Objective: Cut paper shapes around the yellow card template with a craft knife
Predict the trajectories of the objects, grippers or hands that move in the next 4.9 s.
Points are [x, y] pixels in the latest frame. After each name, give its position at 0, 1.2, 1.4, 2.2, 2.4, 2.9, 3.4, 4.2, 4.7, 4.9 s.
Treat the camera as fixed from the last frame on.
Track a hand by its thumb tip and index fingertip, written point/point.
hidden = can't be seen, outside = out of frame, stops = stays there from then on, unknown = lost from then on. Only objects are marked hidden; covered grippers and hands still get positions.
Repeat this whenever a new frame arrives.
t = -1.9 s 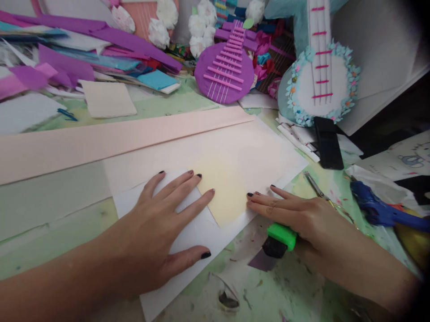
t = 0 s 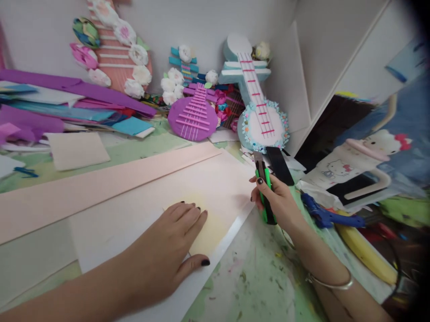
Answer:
green and black craft knife: [265, 192] [264, 188] [291, 174] [235, 175] [235, 178] [234, 181] stops
left hand: [205, 256]/[211, 219] [206, 244]/[208, 215] [205, 243]/[207, 215] [204, 244]/[207, 217] [204, 243]/[207, 216] [206, 243]/[206, 214] [207, 242]/[202, 206] stops
right hand: [256, 178]/[254, 183] [261, 187]/[270, 155] [317, 159]/[261, 161] [203, 183]/[202, 181] [202, 184]/[201, 182] [201, 184]/[199, 182] [201, 187]/[198, 184] stops

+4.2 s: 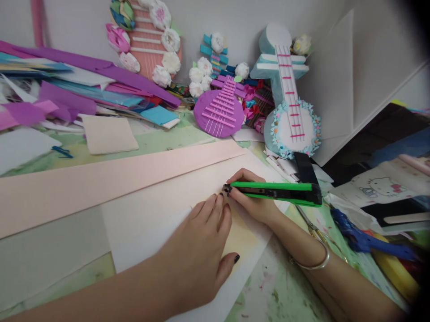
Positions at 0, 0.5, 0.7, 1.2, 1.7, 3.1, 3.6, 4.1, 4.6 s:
green and black craft knife: [271, 191] [271, 190] [271, 190] [272, 193] [273, 196] [276, 198] [279, 200] stops
right hand: [231, 188]/[230, 186] [232, 190]/[231, 187] [232, 190]/[231, 187] [232, 192]/[231, 188] [232, 193]/[233, 190] [234, 195]/[235, 192] [236, 198]/[236, 194] stops

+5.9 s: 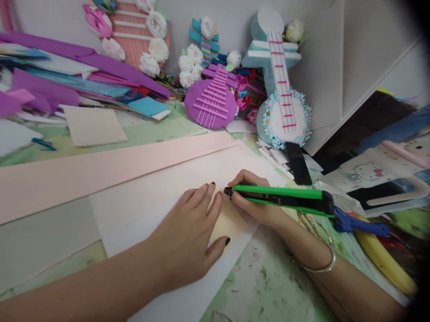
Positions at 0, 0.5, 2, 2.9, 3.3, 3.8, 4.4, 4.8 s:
green and black craft knife: [277, 198] [279, 199] [285, 200] [286, 203] [289, 215] [291, 218] [296, 221] [298, 223]
left hand: [226, 235]/[221, 197] [225, 235]/[223, 201] [225, 235]/[226, 204] [225, 234]/[226, 204] [226, 235]/[228, 205] stops
right hand: [233, 193]/[233, 189] [234, 195]/[234, 191] [237, 199]/[238, 194] [238, 202]/[239, 198] [240, 204]/[241, 201] [241, 205]/[241, 203] [244, 208]/[243, 205] [245, 207]/[244, 206]

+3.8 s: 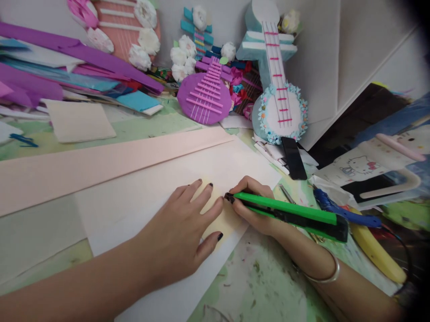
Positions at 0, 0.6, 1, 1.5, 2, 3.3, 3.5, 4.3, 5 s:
green and black craft knife: [284, 212] [288, 215] [290, 216] [292, 218] [294, 220] [305, 221] [305, 221] [309, 225] [313, 244]
left hand: [218, 230]/[222, 202] [218, 231]/[223, 201] [218, 230]/[224, 202] [218, 229]/[224, 204] [217, 231]/[226, 207] [216, 228]/[229, 210] stops
right hand: [235, 200]/[234, 198] [237, 202]/[236, 200] [238, 202]/[237, 200] [240, 205]/[240, 203] [241, 206]/[241, 204] [247, 210]/[246, 210] [248, 211]/[247, 212] [247, 214]/[248, 214] [252, 218]/[253, 217]

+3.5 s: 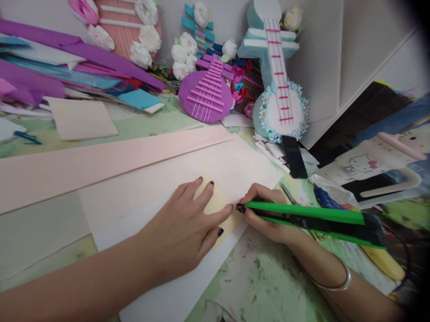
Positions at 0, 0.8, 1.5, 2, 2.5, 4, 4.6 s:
green and black craft knife: [306, 218] [310, 222] [314, 241] [307, 243] [308, 242] [320, 249] [326, 257]
right hand: [249, 208]/[248, 209] [248, 211]/[249, 212] [253, 215]/[254, 215] [250, 217]/[250, 215] [246, 216]/[249, 213] [256, 220]/[255, 219] [256, 223]/[256, 221]

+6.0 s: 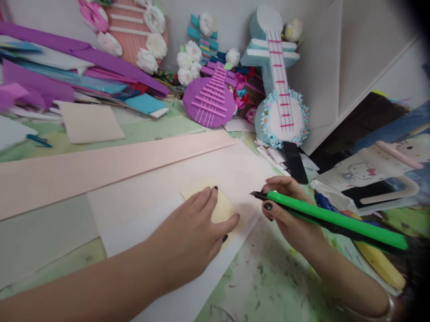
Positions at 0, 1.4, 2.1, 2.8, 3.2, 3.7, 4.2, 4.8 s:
green and black craft knife: [326, 220] [220, 158] [219, 160] [222, 162] [222, 161] stops
left hand: [223, 234]/[238, 215] [229, 233]/[221, 197] stops
right hand: [265, 199]/[273, 181] [195, 165]/[206, 171] [194, 166]/[205, 172] [196, 169]/[207, 173] [197, 169]/[207, 173] [198, 167]/[207, 172] stops

